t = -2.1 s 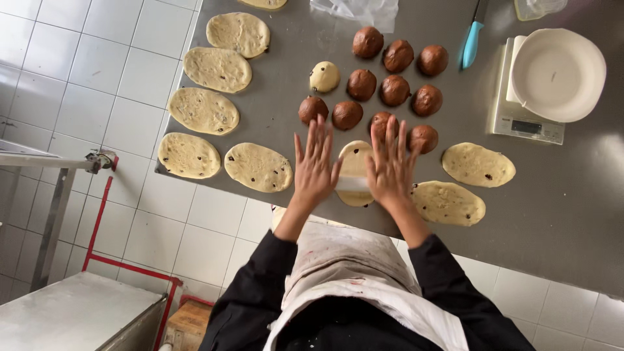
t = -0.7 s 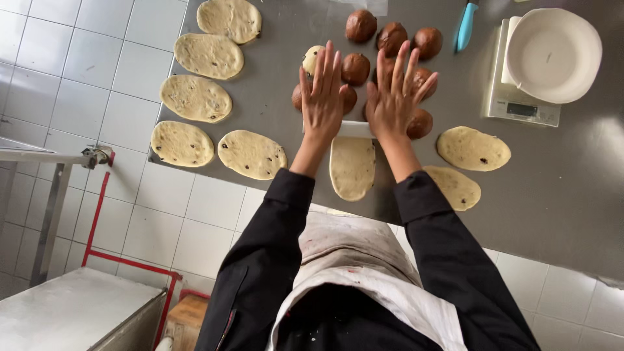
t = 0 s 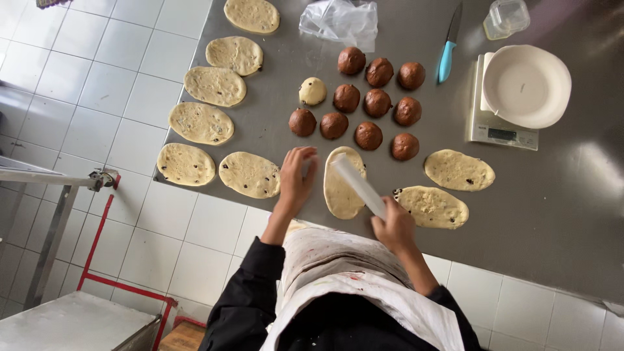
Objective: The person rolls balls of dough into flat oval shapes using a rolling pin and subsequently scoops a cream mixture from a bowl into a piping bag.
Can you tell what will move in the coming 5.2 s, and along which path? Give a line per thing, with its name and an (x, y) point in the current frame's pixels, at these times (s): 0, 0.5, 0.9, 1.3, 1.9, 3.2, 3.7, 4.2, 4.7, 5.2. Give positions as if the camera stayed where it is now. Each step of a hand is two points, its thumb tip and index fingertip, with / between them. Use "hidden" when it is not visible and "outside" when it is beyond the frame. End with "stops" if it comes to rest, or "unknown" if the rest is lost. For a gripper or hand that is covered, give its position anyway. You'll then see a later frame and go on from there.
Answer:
white rolling pin: (363, 188) (422, 187) (419, 170) (422, 151) (430, 148) (337, 188) (340, 137) (332, 153) (331, 155) (335, 157)
pale dough piece with chips: (344, 183) (346, 185) (346, 190) (301, 120) (284, 50) (296, 47) stops
left hand: (320, 165)/(316, 152) (342, 167)/(341, 156) (346, 193)/(342, 184) (293, 97)/(290, 85) (319, 54)/(308, 41) (321, 190)/(308, 158) (329, 111)/(323, 80) (320, 140)/(316, 110) (321, 147)/(314, 116) (336, 138)/(326, 102)
right hand: (378, 214)/(380, 200) (416, 225)/(413, 213) (408, 208)/(406, 196) (406, 193)/(406, 183) (412, 189)/(414, 179) (349, 212)/(368, 200) (364, 110)/(379, 86) (351, 142)/(355, 119) (350, 145)/(359, 122) (362, 132)/(374, 107)

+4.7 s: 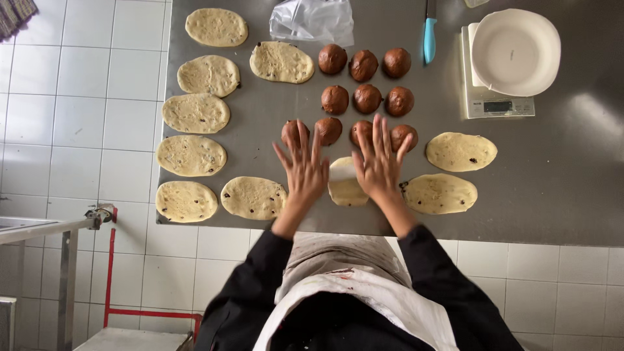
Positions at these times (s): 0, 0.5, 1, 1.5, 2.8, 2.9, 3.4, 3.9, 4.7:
white rolling pin: (342, 172) (347, 174) (345, 218) (344, 169) (464, 81) (457, 63) (415, 65) stops
pale dough piece with chips: (346, 183) (346, 183) (346, 183) (346, 183) (357, 191) (357, 189) (348, 214) (349, 213) (212, 133)
left hand: (327, 158)/(314, 129) (342, 148)/(324, 114) (315, 239)/(324, 216) (326, 159)/(322, 131) (348, 173)/(340, 152) (350, 169)/(342, 151) (355, 197)/(353, 191) (354, 228)/(357, 210) (283, 178)/(273, 160)
right hand: (356, 151)/(361, 124) (367, 136)/(374, 107) (380, 225)/(374, 210) (362, 157)/(370, 130) (443, 100)/(470, 74) (442, 87)/(462, 54) (363, 204)/(352, 171) (369, 215)/(355, 206) (277, 104)/(268, 105)

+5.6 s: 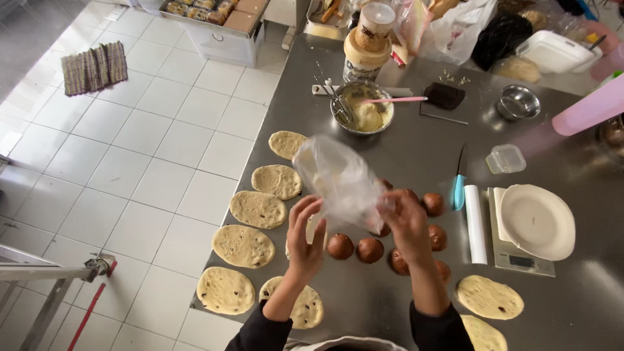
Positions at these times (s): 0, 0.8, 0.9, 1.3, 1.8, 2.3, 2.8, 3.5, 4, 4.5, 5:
clear plastic piping bag: (341, 182) (269, 302) (250, 321) (195, 279) (198, 105) (296, 69) (319, 112) (321, 119) (325, 117) (323, 130) (322, 130)
pink spatula: (392, 99) (392, 99) (392, 99) (392, 99) (392, 99) (370, 108) (366, 116) (357, 144) (360, 151) (372, 139) (356, 147)
left hand: (325, 220)/(324, 204) (227, 343)/(300, 298) (209, 350)/(279, 330) (165, 305)/(236, 283) (185, 116)/(220, 89) (295, 76)/(311, 66) (327, 111)/(326, 110) (328, 120)/(327, 118) (330, 118)/(331, 116) (327, 132)/(329, 128) (322, 128)/(324, 128)
right hand: (378, 207)/(378, 201) (253, 343)/(289, 305) (228, 343)/(253, 324) (167, 296)/(185, 267) (273, 117)/(282, 95) (375, 103)/(378, 99) (377, 111)/(377, 108) (363, 136)/(359, 142) (360, 144)/(363, 145) (375, 131)/(380, 131) (364, 138)/(360, 142)

